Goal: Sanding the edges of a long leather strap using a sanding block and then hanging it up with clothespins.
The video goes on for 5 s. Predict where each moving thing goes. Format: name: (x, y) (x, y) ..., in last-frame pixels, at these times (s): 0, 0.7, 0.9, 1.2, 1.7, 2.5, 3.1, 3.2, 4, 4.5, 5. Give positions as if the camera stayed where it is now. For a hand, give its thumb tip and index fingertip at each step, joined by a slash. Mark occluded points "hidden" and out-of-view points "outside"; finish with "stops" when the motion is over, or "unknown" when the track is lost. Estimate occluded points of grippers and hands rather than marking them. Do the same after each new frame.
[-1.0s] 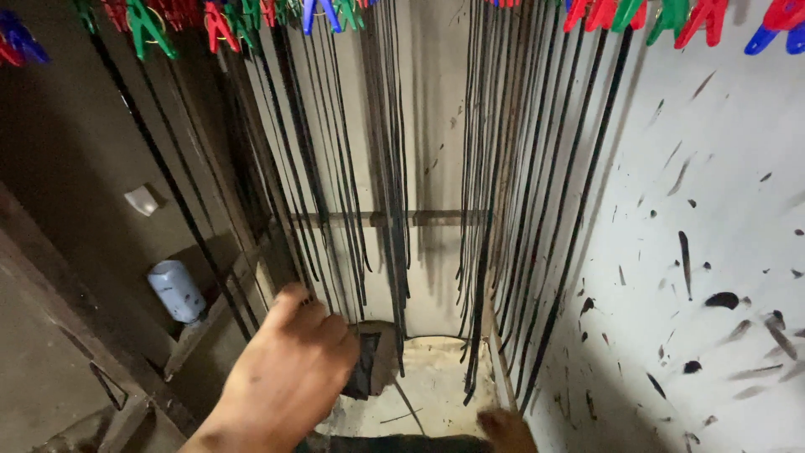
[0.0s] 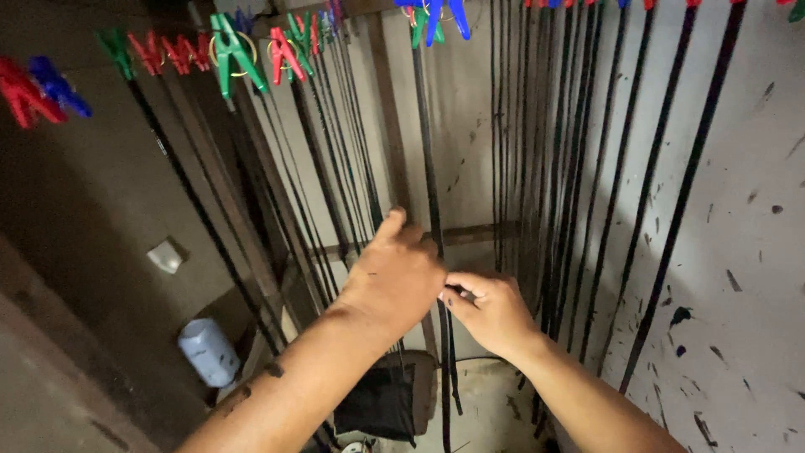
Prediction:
long black leather strap: (445, 367) (465, 235) (468, 211) (473, 194) (486, 171) (482, 159) (481, 159) (475, 159) (442, 165) (438, 169) (424, 200)
left hand: (424, 274)/(419, 278) (435, 75)/(390, 47) (446, 48)/outside (421, 38)/outside (376, 17)/(380, 15) outside/(380, 5) outside outside outside (398, 28)/outside (372, 118)/(363, 63)
right hand: (445, 298)/(442, 284) (468, 166)/(473, 153) (469, 144)/(473, 130) (469, 114)/(475, 97) (479, 73)/(479, 54) (474, 58)/(466, 35) (466, 64)/(459, 36) (461, 65)/(456, 37) (435, 76)/(434, 57) (426, 88)/(431, 58) (449, 124)/(460, 111)

